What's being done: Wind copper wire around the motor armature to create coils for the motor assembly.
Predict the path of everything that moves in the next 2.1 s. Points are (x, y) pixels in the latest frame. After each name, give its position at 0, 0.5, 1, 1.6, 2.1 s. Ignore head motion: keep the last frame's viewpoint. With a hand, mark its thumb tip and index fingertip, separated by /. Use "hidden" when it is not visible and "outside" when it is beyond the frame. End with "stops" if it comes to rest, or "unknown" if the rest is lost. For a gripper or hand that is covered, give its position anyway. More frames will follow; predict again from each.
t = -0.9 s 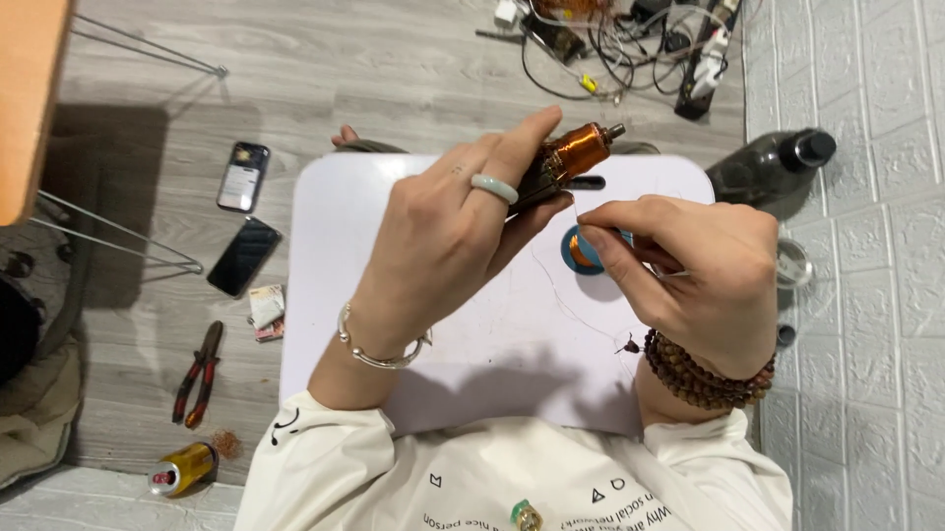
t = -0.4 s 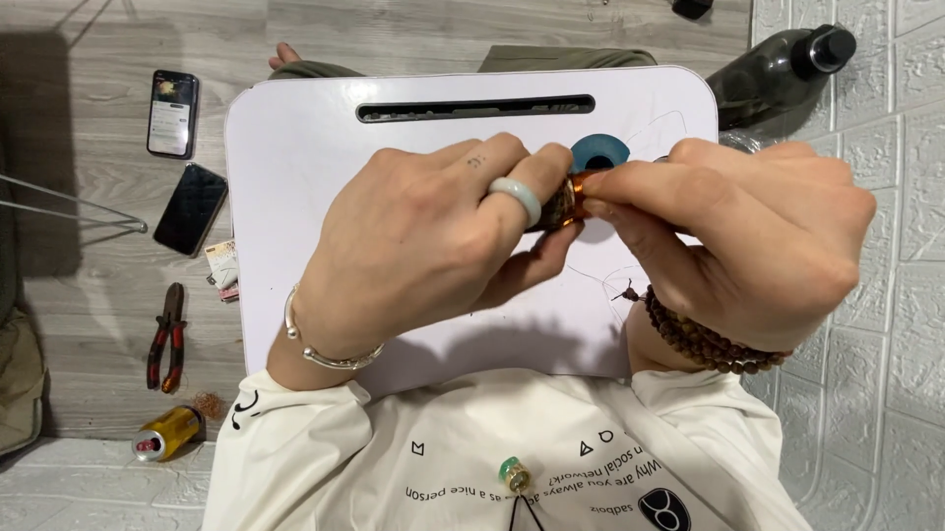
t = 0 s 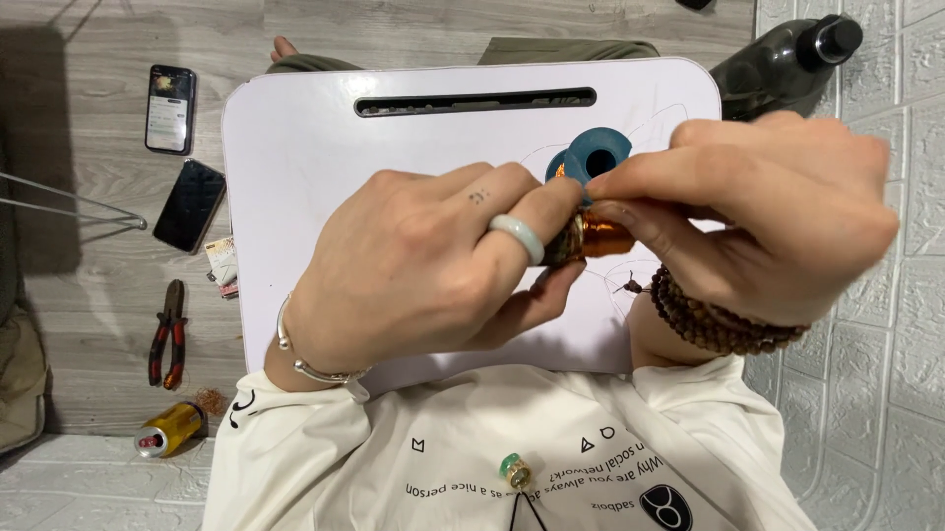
motor armature with copper coil: (573, 239) (565, 250) (503, 133) (514, 242) (405, 122)
thin copper wire strand: (586, 204) (584, 186) (538, 163) (550, 140) (633, 205)
left hand: (574, 251)/(563, 179) (556, 278)/(574, 198) (497, 161)/(494, 79) (534, 279)/(521, 188) (434, 140)/(428, 57)
right hand: (600, 182)/(601, 177) (595, 162)/(595, 156) (552, 168)/(563, 153) (566, 83)/(565, 94) (684, 210)/(682, 198)

